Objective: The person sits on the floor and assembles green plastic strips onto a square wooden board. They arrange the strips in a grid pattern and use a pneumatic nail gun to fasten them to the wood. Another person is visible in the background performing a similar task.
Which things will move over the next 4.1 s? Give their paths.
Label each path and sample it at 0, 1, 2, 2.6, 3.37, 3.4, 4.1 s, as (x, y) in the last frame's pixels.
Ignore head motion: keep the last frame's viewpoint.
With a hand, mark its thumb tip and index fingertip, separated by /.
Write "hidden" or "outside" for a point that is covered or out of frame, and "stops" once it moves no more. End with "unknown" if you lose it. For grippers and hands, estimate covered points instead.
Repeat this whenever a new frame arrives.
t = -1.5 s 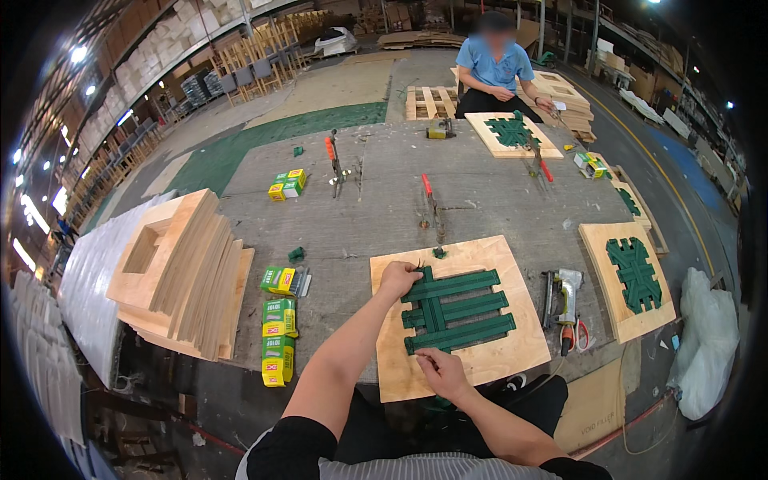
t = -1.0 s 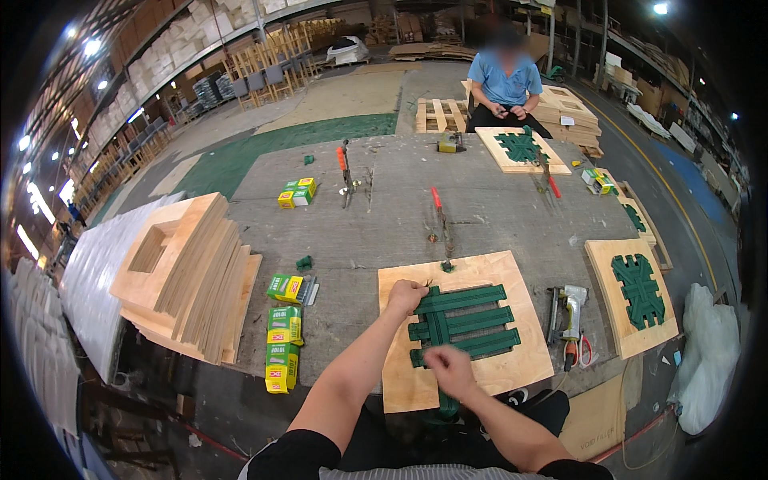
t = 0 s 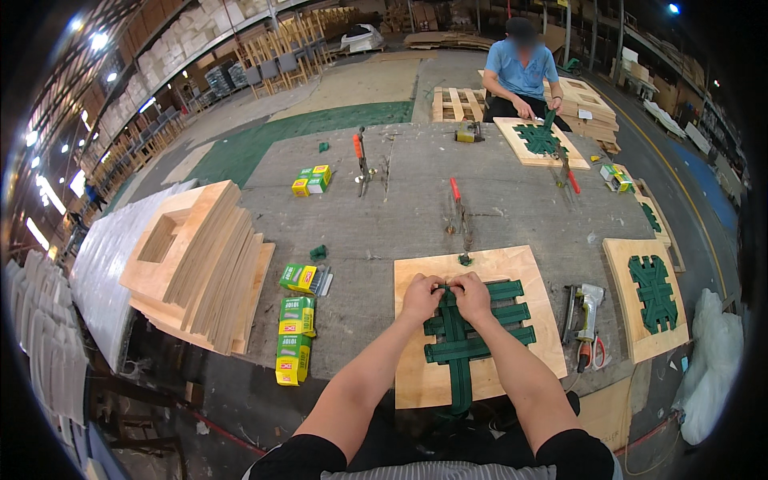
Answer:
long green webbing strap: (455, 326) (453, 327) (457, 332) (456, 335) (461, 352) (461, 353) (466, 368)
silver pneumatic nail gun: (586, 313) (586, 313) (586, 313) (586, 313) (596, 311) (596, 307) (462, 295)
left hand: (441, 288)/(441, 280) (411, 304)/(414, 288) (454, 307)/(448, 284) unknown
right hand: (452, 285)/(451, 282) (448, 277)/(451, 277) (446, 277)/(451, 275) (462, 268)/(460, 269) (590, 304)/(605, 300) (593, 301)/(606, 295) (454, 277)/(459, 274)

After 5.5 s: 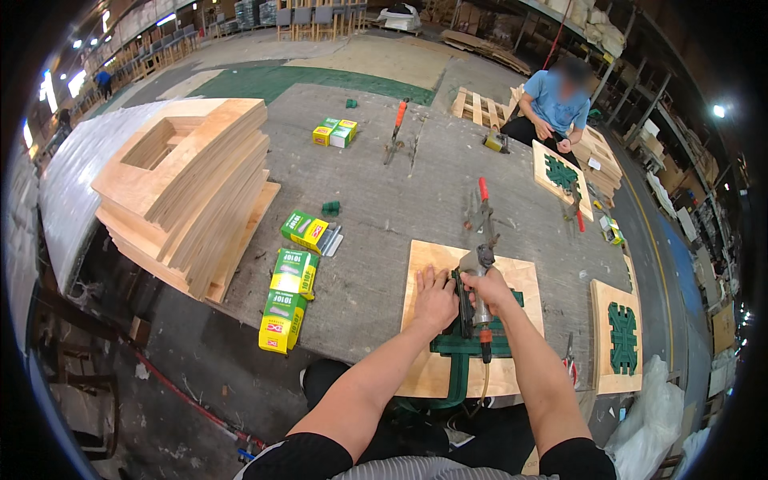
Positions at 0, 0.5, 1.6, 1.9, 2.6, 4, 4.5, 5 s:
long green webbing strap: (458, 370) (458, 370) (432, 365) (437, 366) (438, 370) (447, 360) (446, 377) (442, 380)
silver pneumatic nail gun: (476, 289) (481, 293) (519, 291) (549, 317) (542, 311) stops
left hand: (455, 293)/(453, 277) (455, 293)/(452, 278) (428, 281)/(432, 266) (452, 280)/(453, 267) (444, 405)/(441, 390) (431, 389)/(465, 363) (433, 392)/(468, 373) (431, 391)/(464, 378)
right hand: (461, 275)/(464, 276) (465, 278)/(469, 278) (515, 275)/(520, 277) (546, 317)/(554, 311) (522, 401)/(520, 391) (447, 371)/(438, 381) (444, 396)/(434, 405) (440, 401)/(431, 410)

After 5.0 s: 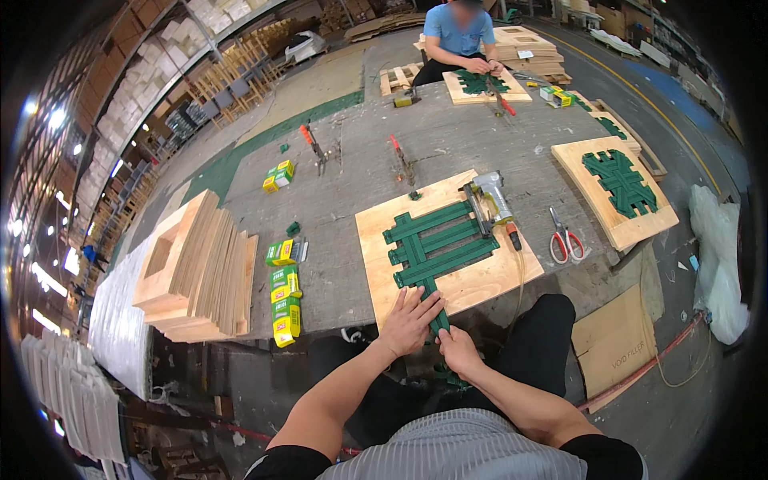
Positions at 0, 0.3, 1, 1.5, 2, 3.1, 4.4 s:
right hand: (440, 331)/(439, 344) (443, 336)/(442, 348) (446, 341)/(447, 353) (448, 344)/(449, 356) (453, 346)/(454, 357) (449, 333)/(450, 328) (446, 334)/(446, 333)

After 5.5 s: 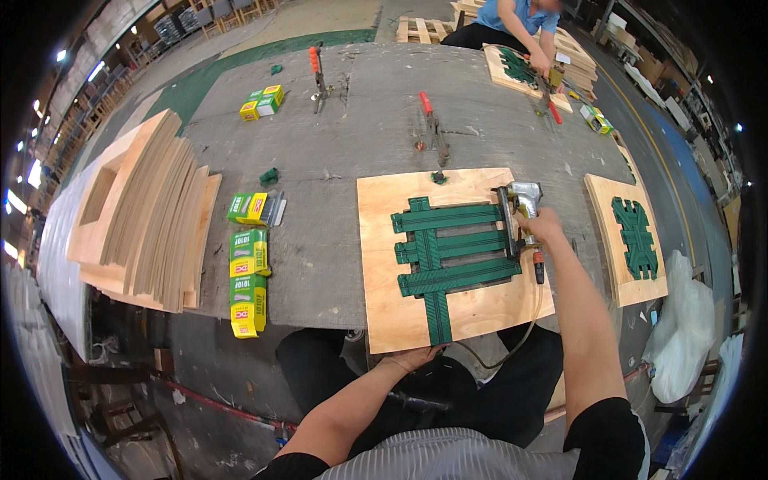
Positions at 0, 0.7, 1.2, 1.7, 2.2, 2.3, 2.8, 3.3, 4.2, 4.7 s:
long green webbing strap: (437, 316) (442, 310) (448, 315) (449, 315) (449, 309) (449, 307) (433, 306) (423, 322) (422, 313) (424, 310)
silver pneumatic nail gun: (522, 217) (493, 334) (476, 343) (475, 342) (461, 347) (459, 346) (481, 333) (487, 343) (468, 337) (459, 340)
left hand: (427, 330)/(441, 313) (440, 327)/(436, 305) (454, 334)/(450, 318) (453, 334)/(449, 320) (449, 335)/(445, 326) (449, 335)/(445, 326) (443, 333)/(445, 331) (435, 281)/(444, 289) (437, 262)/(446, 272) (437, 262)/(446, 272)
right hand: (516, 218)/(530, 221) (482, 317)/(485, 307) (457, 332)/(460, 332) (455, 334)/(457, 332) (442, 339)/(446, 338) (440, 339)/(444, 336) (463, 321)/(482, 288) (471, 332)/(486, 299) (447, 328)/(461, 298) (436, 332)/(450, 302)

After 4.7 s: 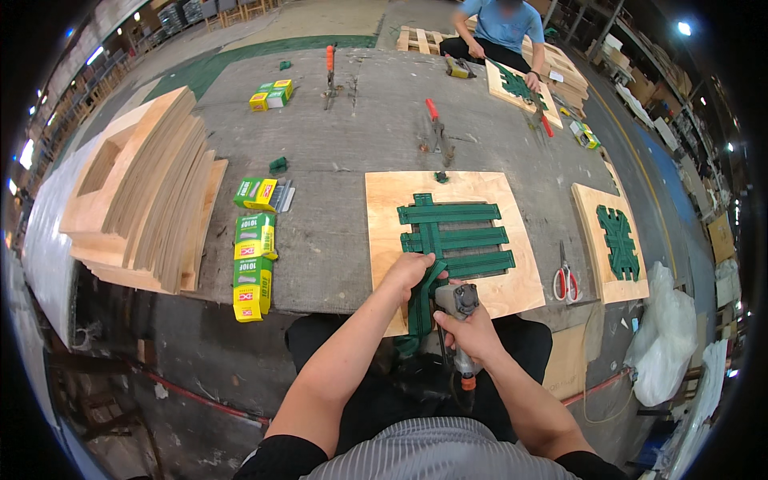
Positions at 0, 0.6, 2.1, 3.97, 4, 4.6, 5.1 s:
square wooden board with green webbing: (454, 246) (454, 246) (454, 246) (437, 249) (441, 251) (438, 244) (458, 246)
long green webbing strap: (420, 300) (436, 302) (416, 307) (409, 359) (412, 359) (386, 344) (437, 336)
silver pneumatic nail gun: (457, 325) (524, 279) (538, 261) (518, 271) (523, 271) (554, 263) (563, 266)
red-handled scissors: (565, 276) (565, 276) (504, 295) (566, 282) stops
left hand: (433, 255)/(441, 264) (437, 305)/(431, 302) (421, 260)/(426, 268) (390, 326)/(408, 338) (391, 327)/(408, 339) (379, 313)/(389, 322) (432, 317)/(435, 300)
right hand: (436, 316)/(448, 291) (526, 253)/(520, 257) (503, 310)/(508, 286) (518, 270)/(528, 267) (520, 273)/(529, 268) (559, 262)/(571, 254) (443, 365)/(444, 339)

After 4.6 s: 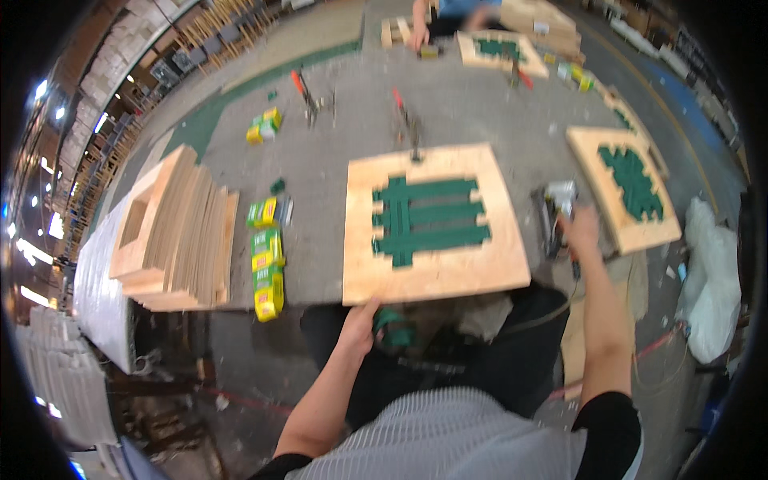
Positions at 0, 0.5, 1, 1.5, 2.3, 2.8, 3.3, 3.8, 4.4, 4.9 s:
long green webbing strap: (388, 323) (412, 308) (453, 279) (456, 263) (456, 273) (448, 235) (452, 221) (452, 256) (453, 210) (456, 212)
left hand: (376, 296)/(388, 302) (400, 289)/(403, 274) (440, 235)/(437, 220) (452, 237)/(445, 229) (457, 223)/(453, 223) (433, 188)/(439, 180) (450, 190)/(447, 182) (444, 181)/(440, 179) (440, 166)/(439, 155) (443, 168)/(442, 167)
right hand: (560, 214)/(574, 203) (424, 336)/(423, 310) (455, 324)/(454, 321) (457, 292)/(459, 272) (474, 215)/(459, 221) (457, 255)/(461, 248) (447, 235)/(446, 226) (450, 184)/(451, 185) (439, 252)/(438, 240) (445, 254)/(442, 243)

